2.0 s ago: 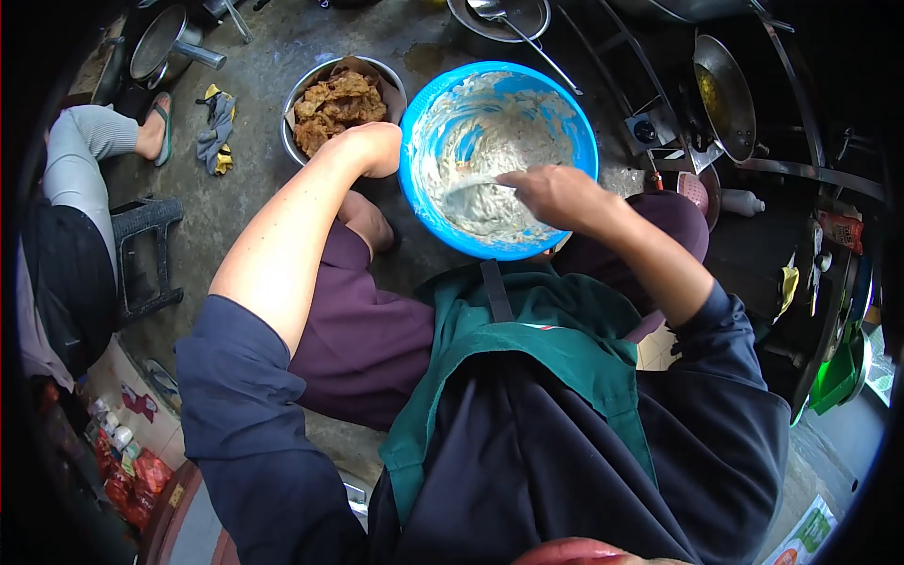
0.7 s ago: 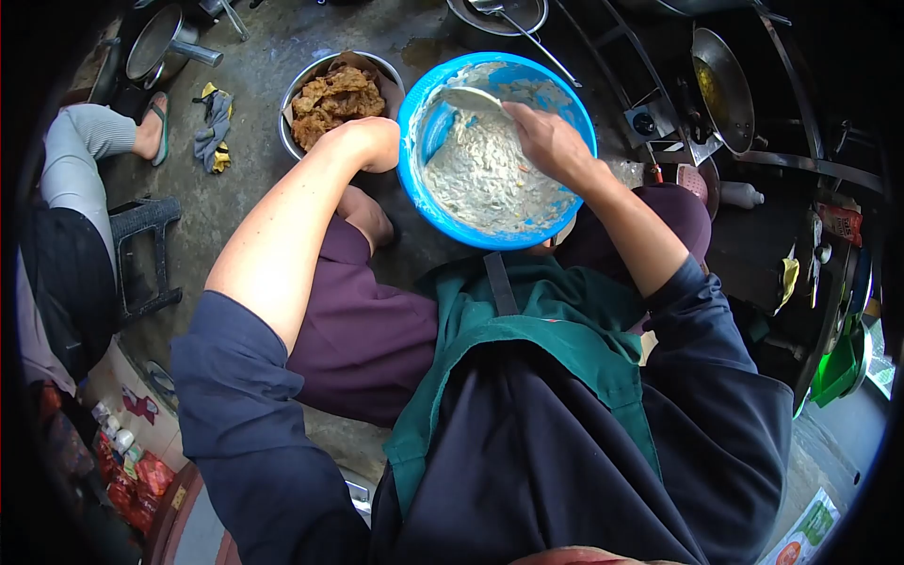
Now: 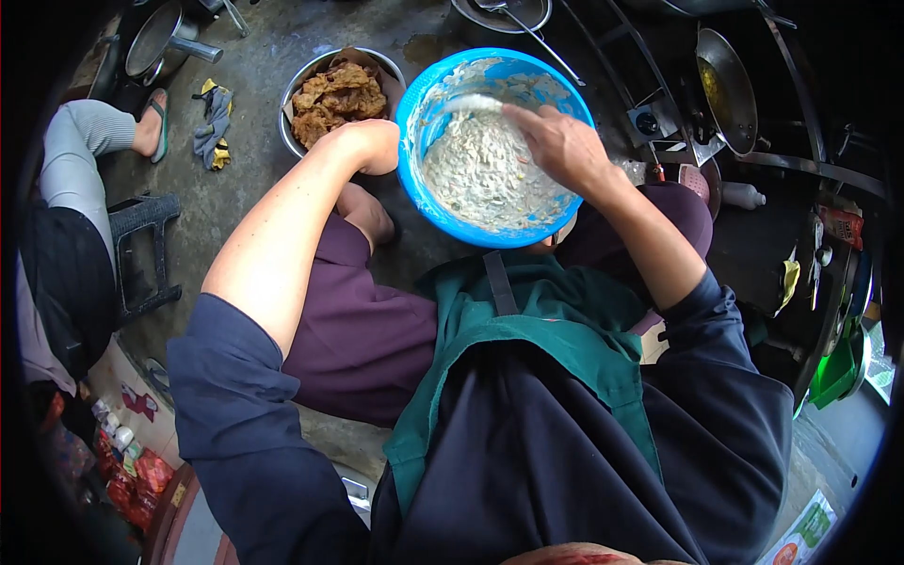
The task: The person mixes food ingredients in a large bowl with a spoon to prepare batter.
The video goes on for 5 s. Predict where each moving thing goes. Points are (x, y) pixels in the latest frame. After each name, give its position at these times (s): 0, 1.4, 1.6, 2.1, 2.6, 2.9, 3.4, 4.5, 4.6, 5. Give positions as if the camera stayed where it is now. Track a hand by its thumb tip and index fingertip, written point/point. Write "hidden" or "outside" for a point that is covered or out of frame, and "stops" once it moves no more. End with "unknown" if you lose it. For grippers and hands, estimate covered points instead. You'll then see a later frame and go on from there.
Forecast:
white plastic spoon: (480, 105) (469, 99) (448, 148) (450, 147) (539, 108) (507, 153) (526, 109) (507, 181) (511, 160) (492, 157)
left hand: (384, 153)/(387, 156) (384, 154)/(387, 156) (382, 154)/(386, 159) (384, 158)/(381, 157) (396, 160)/(387, 163) (402, 152)/(396, 165) (399, 146)/(395, 158) stops
right hand: (523, 131)/(507, 109) (510, 123)/(494, 103) (494, 166)/(471, 151) (495, 163)/(468, 146) (571, 129)/(571, 120) (548, 184)/(543, 173) (568, 137)/(557, 116) (555, 203)/(541, 190) (568, 180)/(548, 159) (535, 183)/(522, 167)

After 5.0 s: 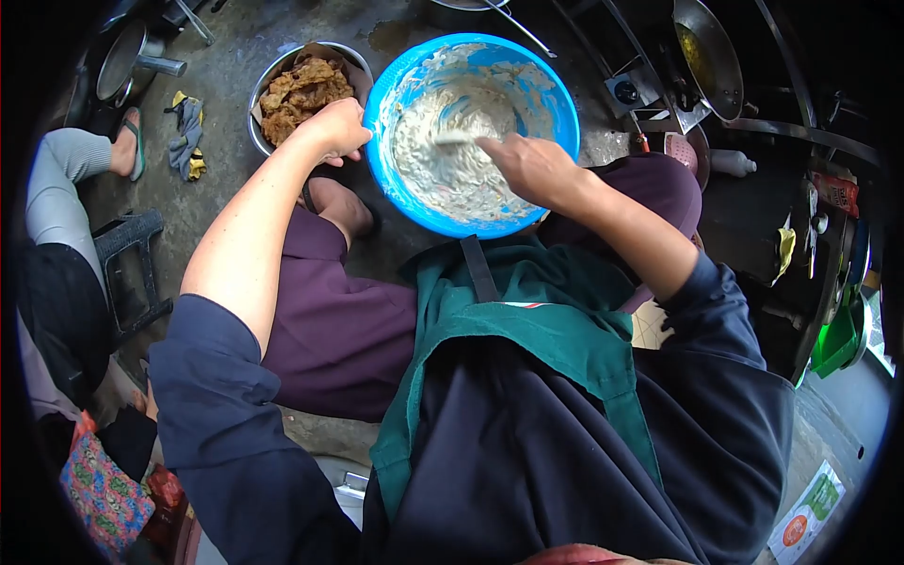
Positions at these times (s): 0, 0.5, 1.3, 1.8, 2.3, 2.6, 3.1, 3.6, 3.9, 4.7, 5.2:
blue plastic mixing bowl: (470, 136) (472, 134) (472, 135) (470, 134) (475, 137) (475, 136) (479, 136) (476, 137) (481, 134) (481, 140) (583, 42)
white plastic spoon: (459, 138) (484, 139) (444, 84) (482, 111) (527, 147) (496, 138) (534, 168) (487, 142) (512, 118) (570, 99) (706, 77)
left hand: (366, 134)/(364, 137) (366, 133)/(362, 130) (364, 130)/(361, 133) (369, 134)/(363, 122) (371, 134)/(372, 139) (373, 131)/(376, 135) (369, 125)/(381, 124) (377, 126)/(380, 113) (399, 164)/(398, 151) (423, 188)/(425, 178) (509, 100)/(508, 84)
right hand: (506, 161)/(491, 146) (535, 157)/(518, 142) (480, 104)/(462, 87) (534, 123)/(502, 109) (555, 165)/(561, 168) (564, 155)/(548, 144) (562, 179)/(564, 177) (550, 163)/(531, 141) (568, 153)/(549, 131) (599, 135)/(584, 115) (715, 143)/(718, 120)

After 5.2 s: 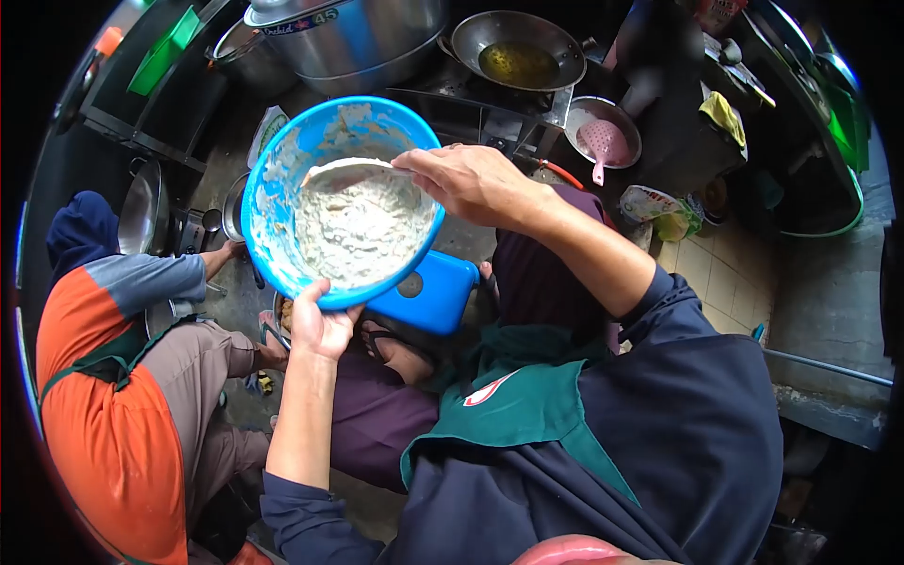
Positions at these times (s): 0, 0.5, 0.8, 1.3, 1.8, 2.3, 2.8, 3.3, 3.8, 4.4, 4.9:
blue plastic mixing bowl: (345, 202) (334, 172) (341, 167) (337, 170) (343, 170) (350, 165) (336, 167) (327, 169) stops
white plastic spoon: (353, 172) (378, 167) (383, 159) (353, 162) (347, 158) (351, 111) (345, 152) (365, 167) (374, 192) (374, 189) (366, 179)
left hand: (325, 278)/(335, 261) (330, 235)/(339, 218) (335, 225)/(339, 209) (329, 230)/(334, 217) (325, 230)/(335, 223) (321, 222)/(330, 217) stops
right hand: (418, 183)/(405, 167) (429, 140)/(417, 139) (429, 134)/(417, 133) (398, 138)/(373, 137) (401, 136)/(380, 132) (407, 101)/(381, 90) (395, 130)/(375, 124) (406, 135)/(389, 136) (397, 169)/(394, 173) (399, 167)/(389, 167) (392, 162)/(386, 157)

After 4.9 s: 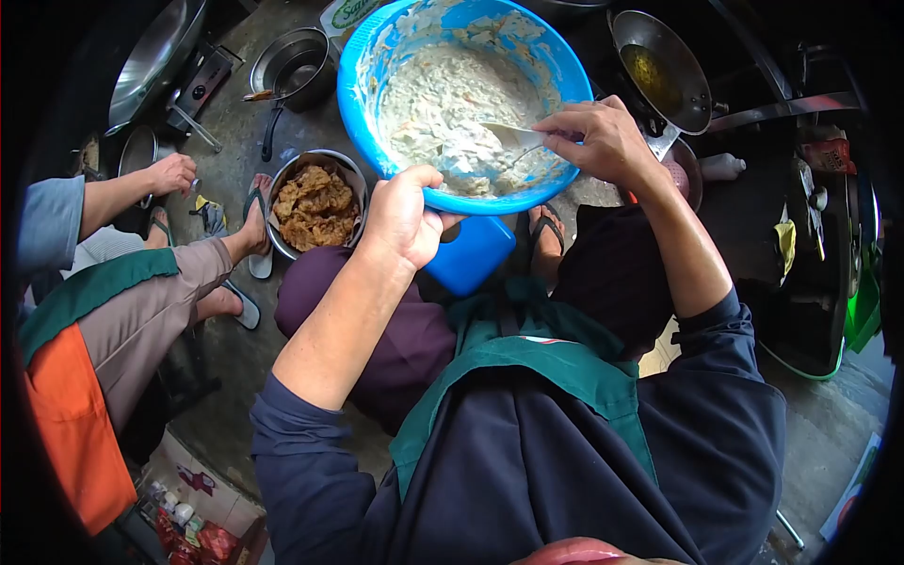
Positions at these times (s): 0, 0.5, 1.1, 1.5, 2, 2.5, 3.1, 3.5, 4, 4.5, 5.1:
blue plastic mixing bowl: (465, 100) (466, 99) (468, 99) (467, 117) (473, 122) (479, 117) (485, 115) (483, 116) (480, 105) (479, 100) (490, 101)
white plastic spoon: (508, 138) (501, 150) (523, 152) (526, 130) (526, 131) (527, 124) (518, 107) (517, 116) (533, 159) (547, 131) (558, 149)
left hand: (439, 175)/(445, 151) (442, 171)/(443, 147) (443, 169)/(445, 148) (444, 180)/(450, 162) (445, 188)/(449, 164) (446, 183)/(456, 164) (448, 177)/(458, 159) (453, 172)/(462, 158) (454, 169)/(460, 152) (454, 172)/(457, 152) (457, 171)/(459, 143)
right hand: (553, 143)/(545, 129) (542, 150)/(533, 139) (567, 153)/(561, 141) (572, 131)/(564, 120) (567, 134)/(561, 122) (572, 129)/(565, 118) (567, 111)/(562, 100) (562, 117)/(558, 106) (570, 163)/(563, 151) (588, 143)/(581, 131) (592, 157)/(584, 145)

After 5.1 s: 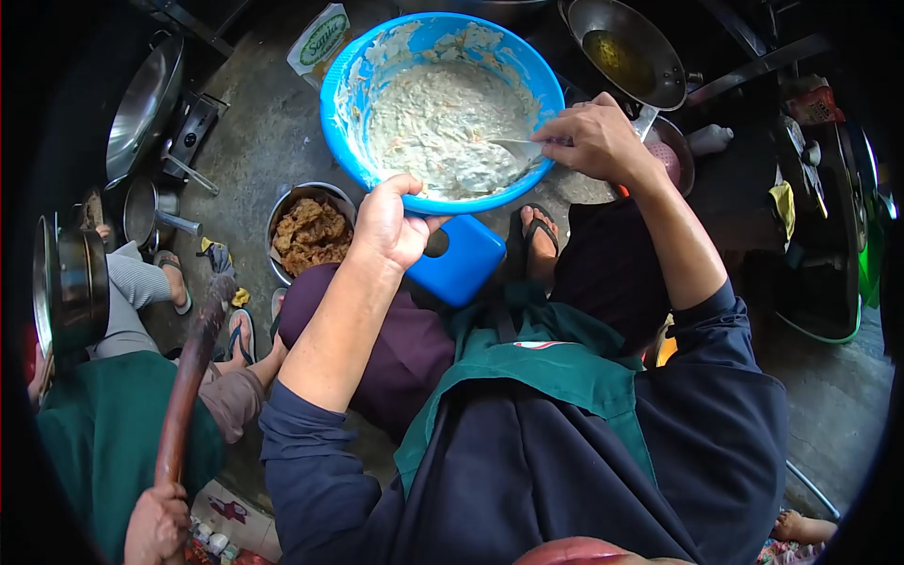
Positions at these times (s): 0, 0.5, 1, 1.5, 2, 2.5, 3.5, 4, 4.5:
white plastic spoon: (517, 147) (496, 140) (499, 146) (512, 111) (512, 110) (503, 147) (514, 155) (505, 154) (500, 161)
right hand: (551, 148)/(543, 138) (544, 141)/(539, 130) (542, 145)/(536, 134) (558, 123)/(554, 108) (560, 129)/(558, 111) (546, 158)/(546, 145) (558, 158)/(554, 143) (542, 151)/(535, 133) (539, 153)/(532, 136)

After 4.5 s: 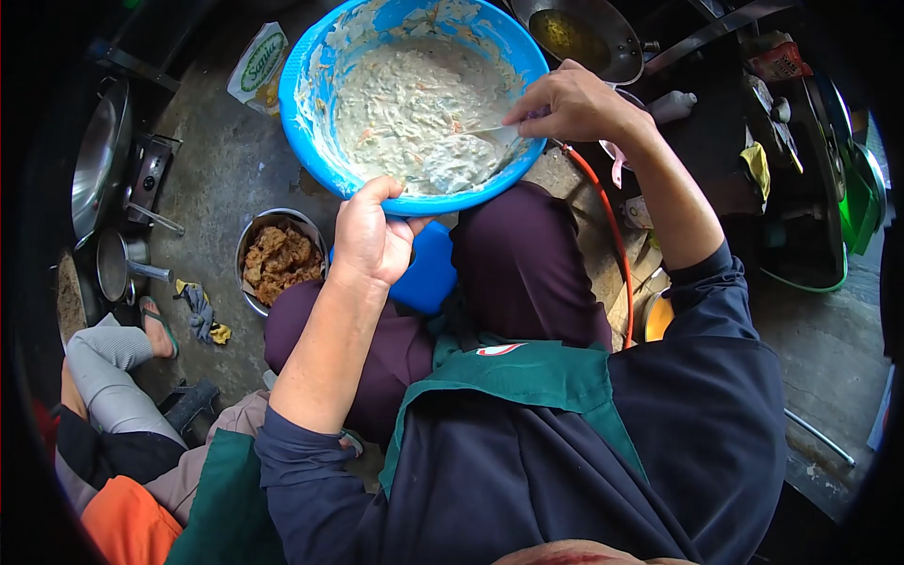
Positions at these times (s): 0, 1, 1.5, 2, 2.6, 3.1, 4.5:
white plastic spoon: (484, 144) (486, 119) (499, 106) (538, 19) (598, 66) stops
left hand: (401, 183)/(403, 156) (399, 185)/(403, 160) (398, 185)/(398, 158) (389, 186)/(395, 161) (387, 188)/(393, 162) (382, 183)/(390, 160) (378, 187)/(388, 164)
right hand: (526, 130)/(515, 113) (537, 116)/(526, 101) (550, 119)/(543, 102) (594, 50)/(584, 37) (629, 70)/(627, 62) (622, 50)/(623, 48) (631, 70)/(622, 61)

